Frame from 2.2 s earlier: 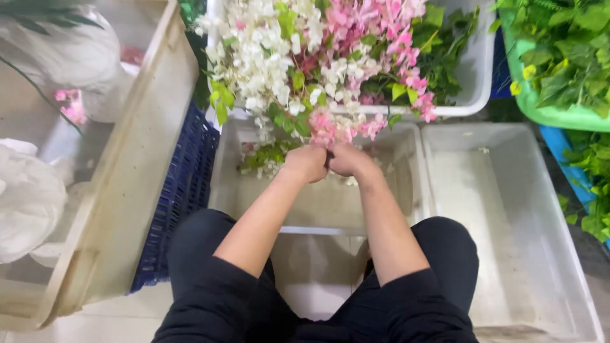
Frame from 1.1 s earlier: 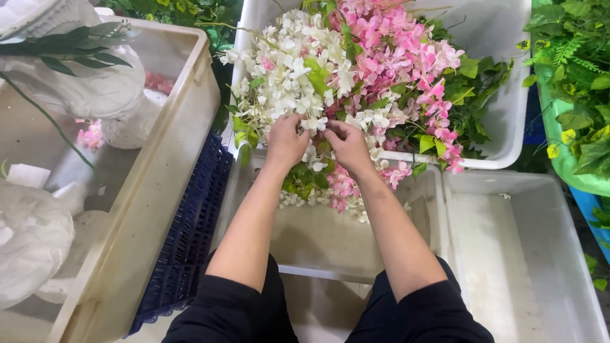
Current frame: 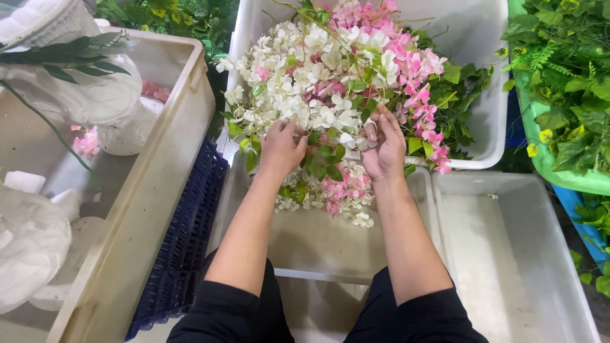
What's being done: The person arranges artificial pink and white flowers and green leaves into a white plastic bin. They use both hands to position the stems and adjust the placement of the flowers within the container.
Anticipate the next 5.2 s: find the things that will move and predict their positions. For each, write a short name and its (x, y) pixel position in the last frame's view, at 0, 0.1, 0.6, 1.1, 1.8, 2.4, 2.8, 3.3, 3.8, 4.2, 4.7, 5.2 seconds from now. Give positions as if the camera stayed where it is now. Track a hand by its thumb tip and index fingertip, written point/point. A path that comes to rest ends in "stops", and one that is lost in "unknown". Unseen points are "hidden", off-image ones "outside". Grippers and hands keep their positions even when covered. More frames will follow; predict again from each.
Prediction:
white artificial flower stem with leaves: (343, 95) (345, 95) (337, 96) (319, 111) (333, 109) (340, 118) (376, 113) (367, 122) (358, 128) (355, 123) (361, 138) (353, 125)
left hand: (307, 139)/(303, 135) (303, 141)/(297, 138) (299, 136)/(290, 142) (307, 118)/(294, 105) (329, 143)/(333, 135) (321, 128)/(321, 118) (323, 139)/(328, 132) (333, 150)/(340, 139) (340, 161)/(356, 154) (355, 178)/(355, 159) (360, 172)/(355, 142) (342, 150)/(340, 137)
right hand: (382, 118)/(380, 107) (386, 115)/(383, 103) (364, 122)/(358, 114) (331, 160)/(328, 156) (353, 135)/(360, 125) (372, 131)/(366, 129) (411, 119)/(438, 113) (400, 118)/(377, 119) (375, 114)/(396, 96) (420, 112)/(407, 107) (464, 123)/(445, 123) (353, 127)/(342, 115)

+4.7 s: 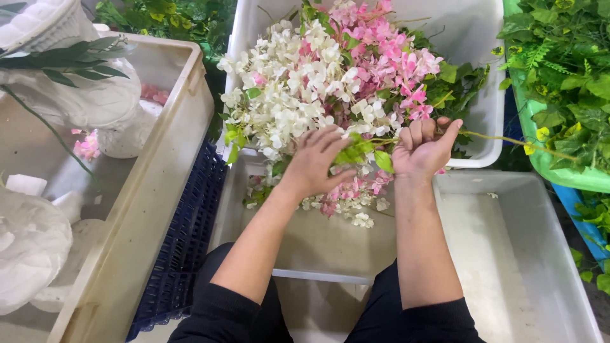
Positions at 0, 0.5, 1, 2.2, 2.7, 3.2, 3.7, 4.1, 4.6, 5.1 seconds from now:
white artificial flower stem with leaves: (357, 138) (349, 126) (350, 134) (355, 122) (377, 127) (385, 134) (362, 149) (364, 141) (356, 124) (389, 135)
left hand: (357, 172)/(351, 143) (338, 151)/(337, 138) (317, 156)/(318, 121) (342, 154)/(341, 146) (330, 165)/(327, 134) (295, 149)/(304, 125) (300, 160)/(316, 133) (332, 191)/(337, 178) (335, 171)/(329, 144) (291, 157)/(301, 134)
right hand: (459, 122)/(439, 123) (348, 127)/(337, 116) (419, 121)/(389, 129) (337, 144)/(341, 134) (385, 120)/(358, 139) (401, 120)/(393, 134) (367, 140)/(378, 137) (376, 124)/(385, 106) (337, 139)/(336, 128) (442, 111)/(417, 123)

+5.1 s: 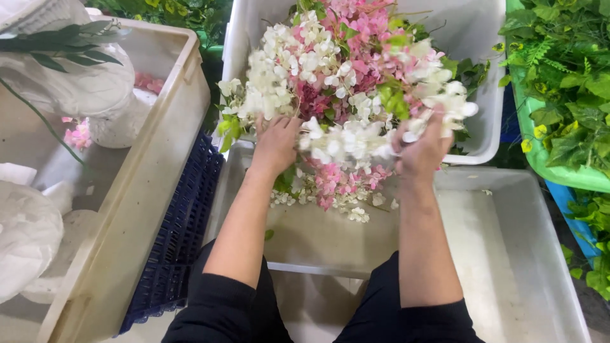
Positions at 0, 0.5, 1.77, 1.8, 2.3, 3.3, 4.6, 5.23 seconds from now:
white artificial flower stem with leaves: (391, 129) (406, 127) (342, 152) (342, 152) (341, 150) (342, 159) (345, 169) (349, 169)
left hand: (290, 149)/(300, 126) (292, 142)/(301, 131) (305, 119)/(308, 101) (307, 115)/(312, 100) (341, 150)/(340, 136) (309, 119)/(325, 92) (330, 129)/(335, 129) (334, 134)/(344, 129)
right hand: (446, 105)/(419, 117) (463, 105)/(462, 92) (342, 180)/(353, 187) (341, 184)/(355, 190) (377, 130)/(356, 159) (363, 141)/(353, 133) (353, 138)/(351, 140) (357, 130)/(352, 129)

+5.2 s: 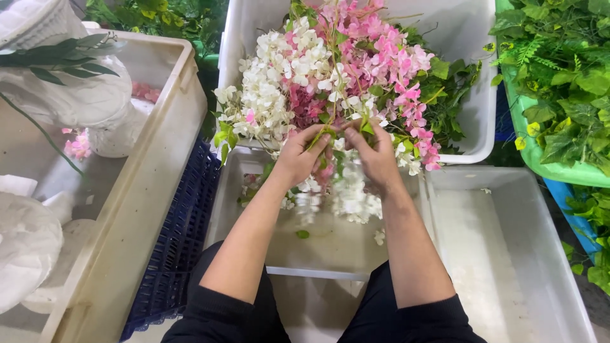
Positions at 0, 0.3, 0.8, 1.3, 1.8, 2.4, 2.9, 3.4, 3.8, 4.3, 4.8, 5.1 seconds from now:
white artificial flower stem with leaves: (341, 171) (337, 172) (340, 175) (337, 175) (342, 181) (332, 179) (331, 180) (332, 180) (331, 179) (329, 182) stops
left hand: (326, 138)/(336, 132) (321, 131)/(331, 129) (334, 145)/(333, 132) (332, 140)/(329, 133) (314, 127)/(317, 132) (320, 156)/(320, 156) (331, 162)/(334, 158) (329, 145)/(329, 140) (319, 133)/(327, 141) (320, 132)/(328, 128) (311, 127)/(317, 129) (311, 127)/(317, 130)
right hand: (348, 133)/(344, 132) (336, 147)/(330, 147) (329, 138)/(331, 154) (328, 155)/(330, 159) (383, 115)/(376, 123) (361, 132)/(352, 142) (355, 135)/(343, 132) (363, 125)/(352, 117) (347, 138)/(337, 133) (337, 140)/(331, 137) (323, 148)/(321, 154) (320, 152)/(321, 162)

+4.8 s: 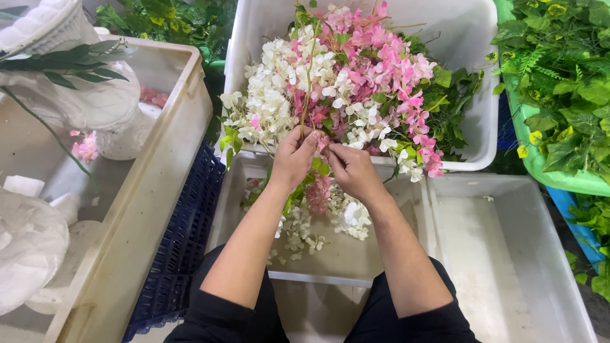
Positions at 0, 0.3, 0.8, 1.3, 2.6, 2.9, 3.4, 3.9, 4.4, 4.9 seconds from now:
white artificial flower stem with leaves: (329, 189) (329, 189) (331, 186) (334, 186) (342, 185) (344, 186) (343, 186) (343, 186) (342, 188) (326, 192)
left hand: (315, 133)/(321, 135) (315, 133)/(321, 136) (318, 137)/(323, 137) (337, 157)/(340, 154) (348, 161)/(345, 152) (345, 159)/(344, 153) (353, 172)/(351, 163) (341, 158)/(329, 167) (358, 198)/(356, 188) (346, 178)/(348, 175)
right hand: (327, 154)/(325, 160) (324, 158)/(324, 168) (351, 137)/(341, 137) (350, 136)/(345, 137) (379, 129)/(368, 134) (371, 128)/(361, 133) (368, 131)/(359, 138) (369, 131)/(358, 138) (397, 130)/(377, 143) (371, 141)/(354, 115)

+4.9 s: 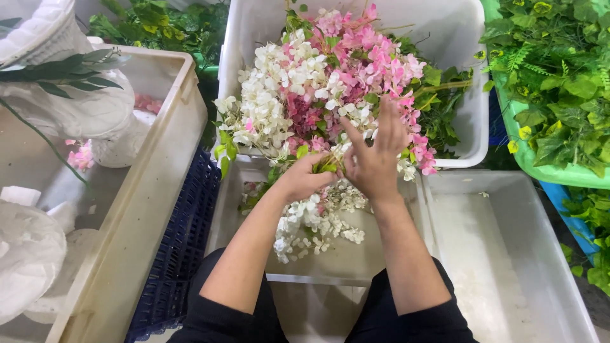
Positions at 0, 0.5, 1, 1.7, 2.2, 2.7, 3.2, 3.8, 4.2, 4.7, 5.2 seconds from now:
white artificial flower stem with leaves: (319, 191) (316, 177) (320, 156) (336, 103) (286, 120) (255, 128) (253, 123) (315, 95) (323, 165) (320, 216) (302, 235)
left hand: (338, 176)/(340, 173) (327, 184)/(326, 155) (293, 188)/(299, 166) (306, 179)/(311, 177) (348, 150)/(331, 147) (308, 137)/(288, 112) (306, 130)/(317, 129) (328, 174)/(327, 165) (354, 201)/(363, 162) (312, 223)/(318, 206) (302, 233)/(309, 233)
right hand: (361, 138)/(342, 114) (370, 136)/(378, 152) (388, 142)/(380, 149) (379, 129)/(385, 148) (319, 159)/(328, 141) (307, 185)/(306, 145) (304, 178)/(308, 155) (357, 152)/(358, 138) (361, 184)/(357, 179) (360, 218)/(356, 208) (335, 247)/(335, 240)

